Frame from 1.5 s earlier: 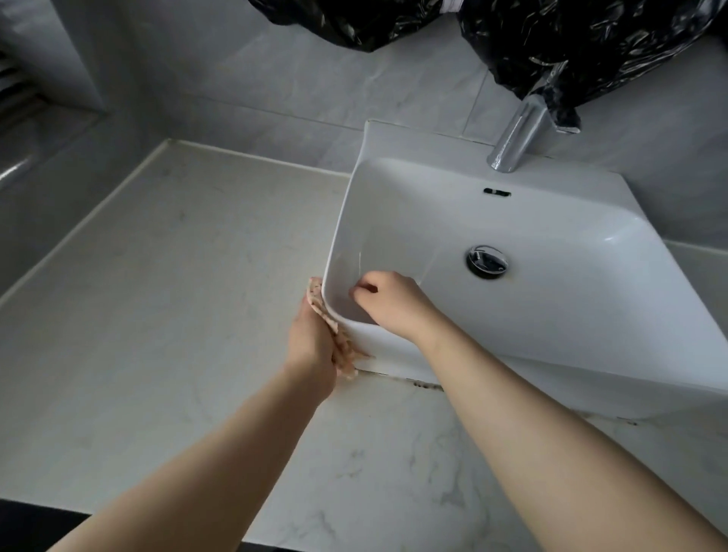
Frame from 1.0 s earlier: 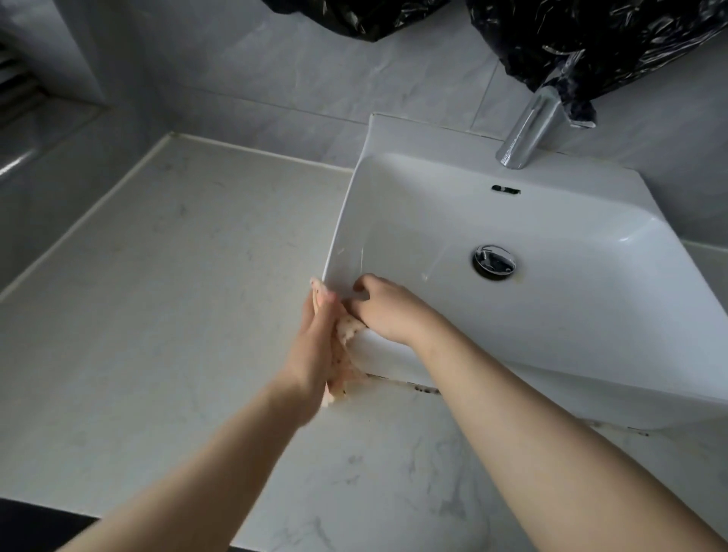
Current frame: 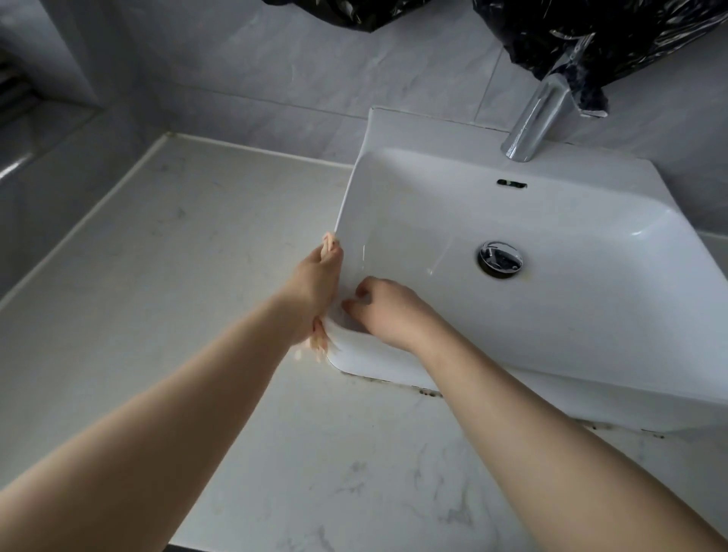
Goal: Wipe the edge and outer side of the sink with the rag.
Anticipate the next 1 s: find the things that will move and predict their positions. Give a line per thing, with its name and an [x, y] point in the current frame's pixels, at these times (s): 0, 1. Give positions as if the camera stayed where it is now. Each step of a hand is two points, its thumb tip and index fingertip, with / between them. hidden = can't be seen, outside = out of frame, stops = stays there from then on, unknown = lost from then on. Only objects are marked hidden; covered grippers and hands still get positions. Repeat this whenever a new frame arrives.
pink dotted rag: [322, 319] [342, 214]
left hand: [335, 241]/[342, 252] [350, 223]/[351, 241]
right hand: [343, 301]/[353, 308] [349, 286]/[358, 269]

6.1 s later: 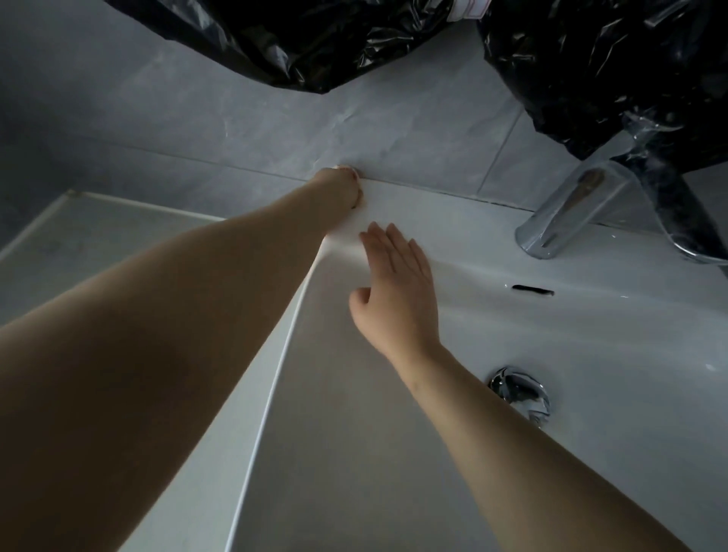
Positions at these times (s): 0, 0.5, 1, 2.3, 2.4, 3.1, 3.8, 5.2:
pink dotted rag: hidden [319, 221] [321, 217] [361, 218] [351, 217] [444, 213] [513, 264] [632, 281]
right hand: [371, 283]/[368, 238] [372, 282]/[369, 237] [368, 282]/[368, 237] [431, 241]/[420, 207] [379, 215]/[369, 185] [405, 207]/[410, 186] [503, 264]/[493, 245] [578, 267]/[577, 249]

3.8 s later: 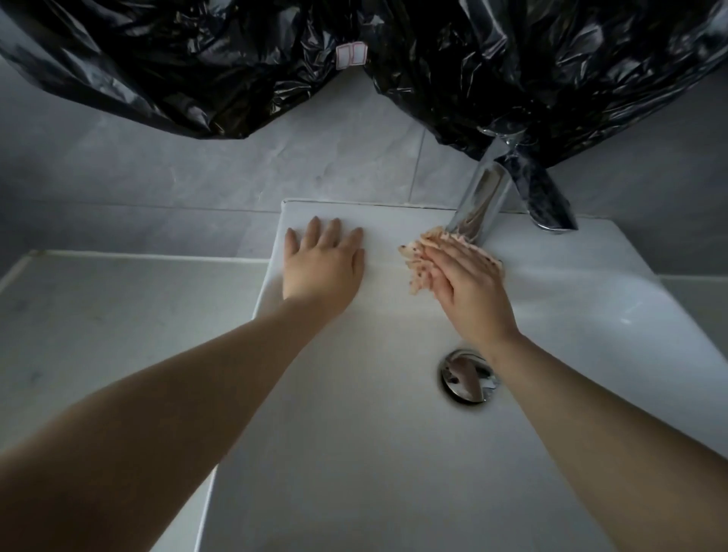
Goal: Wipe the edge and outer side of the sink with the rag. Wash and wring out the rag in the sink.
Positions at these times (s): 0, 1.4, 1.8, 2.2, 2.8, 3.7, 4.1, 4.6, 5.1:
pink dotted rag: [444, 258] [548, 258] [548, 263] [445, 312] [496, 300] [508, 339] [510, 319] [518, 317] [499, 325]
left hand: [367, 249]/[369, 226] [417, 258]/[413, 233] [411, 257]/[409, 236] [398, 262]/[404, 238] [455, 146]/[487, 144] [520, 313]/[531, 339] [516, 302]/[505, 285] [523, 301]/[537, 302] [498, 288]/[505, 297]
right hand: [434, 259]/[426, 244] [499, 253]/[502, 237] [506, 267]/[508, 246] [451, 329]/[433, 308] [522, 258]/[528, 266] [526, 272]/[520, 287] [522, 285]/[510, 303] [543, 274]/[545, 267] [521, 283]/[516, 270]

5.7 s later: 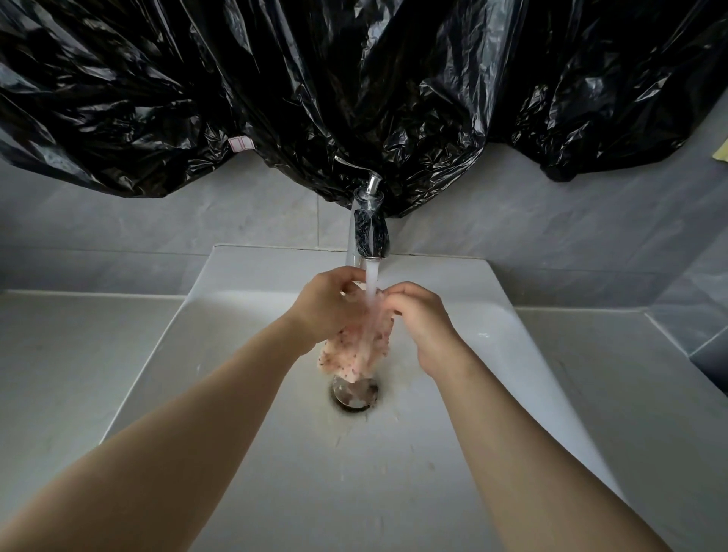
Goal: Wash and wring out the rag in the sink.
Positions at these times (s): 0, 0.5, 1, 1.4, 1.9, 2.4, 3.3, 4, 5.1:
pink dotted rag: [357, 341] [372, 349] [378, 367] [378, 350] [355, 351] [361, 409] [348, 398] [357, 354] [367, 340]
left hand: [368, 301]/[377, 284] [352, 320]/[356, 321] [365, 317]/[364, 313] [350, 307]/[360, 314] [348, 300]/[363, 309] [359, 323]/[373, 341] [376, 322]/[374, 324] [343, 328]/[361, 326] [362, 328]/[376, 326]
right hand: [381, 306]/[379, 303] [400, 266]/[398, 270] [383, 350]/[403, 346] [381, 320]/[399, 326] [352, 311]/[356, 322] [350, 312]/[348, 331] [355, 305]/[345, 320] [354, 306]/[355, 321] [377, 327]/[370, 324]

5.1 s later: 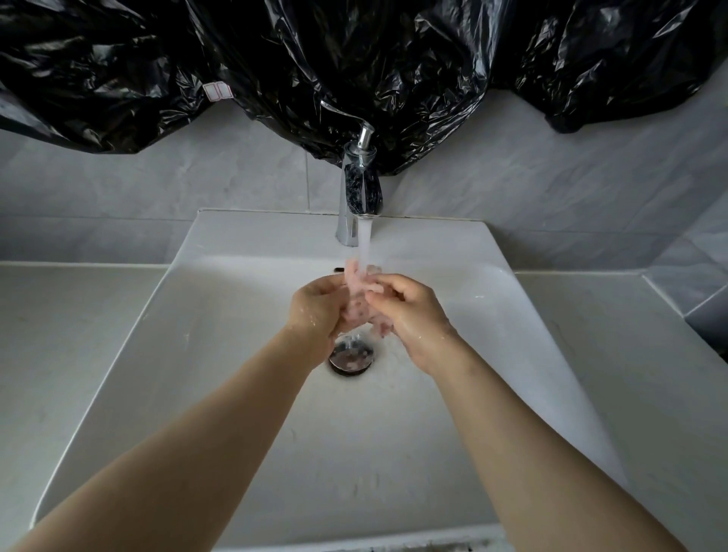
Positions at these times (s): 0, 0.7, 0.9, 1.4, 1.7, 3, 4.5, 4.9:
pink dotted rag: [361, 304] [363, 313] [352, 311] [370, 315] [361, 307] [357, 312] [355, 292] [365, 271]
left hand: [356, 292]/[370, 289] [354, 285]/[360, 282] [348, 275]/[360, 284] [377, 288]/[371, 296] [358, 271]/[370, 282] [349, 272]/[350, 273] [353, 311]/[360, 263] [379, 305]/[377, 292]
right hand: [371, 290]/[363, 287] [384, 285]/[373, 287] [355, 275]/[343, 285] [377, 270]/[362, 291] [371, 275]/[365, 272] [359, 267]/[339, 284] [368, 293]/[361, 283] [365, 260]/[373, 272]

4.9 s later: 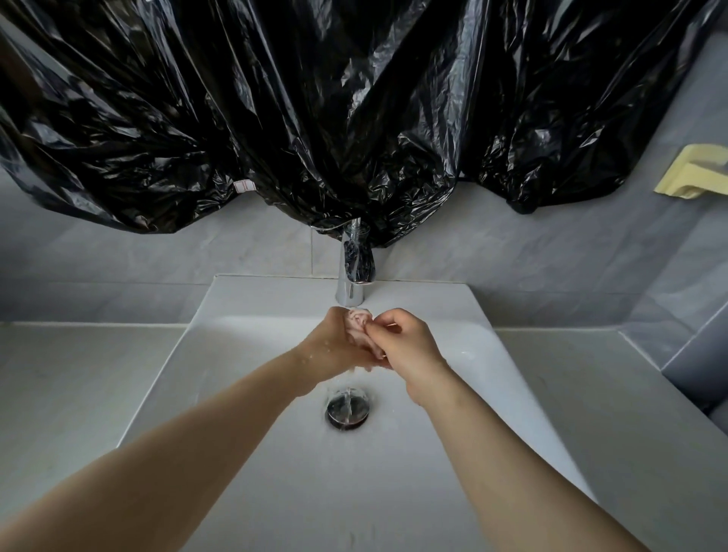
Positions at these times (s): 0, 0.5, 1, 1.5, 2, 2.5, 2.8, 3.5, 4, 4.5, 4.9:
pink dotted rag: [361, 330] [348, 342] hidden hidden hidden [344, 340] [345, 352] [347, 377] [355, 342] [371, 325] [337, 393]
left hand: [373, 359]/[371, 348] [355, 379]/[361, 362] [354, 365]/[360, 347] [345, 334]/[352, 334] [338, 331]/[346, 330] [347, 375]/[342, 358] [345, 370]/[342, 366] [329, 351]/[337, 339] [345, 333]/[337, 327] [321, 311]/[323, 310] [352, 301]/[355, 302]
right hand: [361, 320]/[368, 330] [368, 382]/[356, 330] [369, 378]/[358, 304] [379, 336]/[373, 319] [369, 349]/[362, 353] [368, 364]/[342, 312] [372, 372]/[371, 359] [330, 377]/[344, 377] [392, 332]/[388, 322] [416, 303]/[403, 298] [351, 340]/[357, 331]

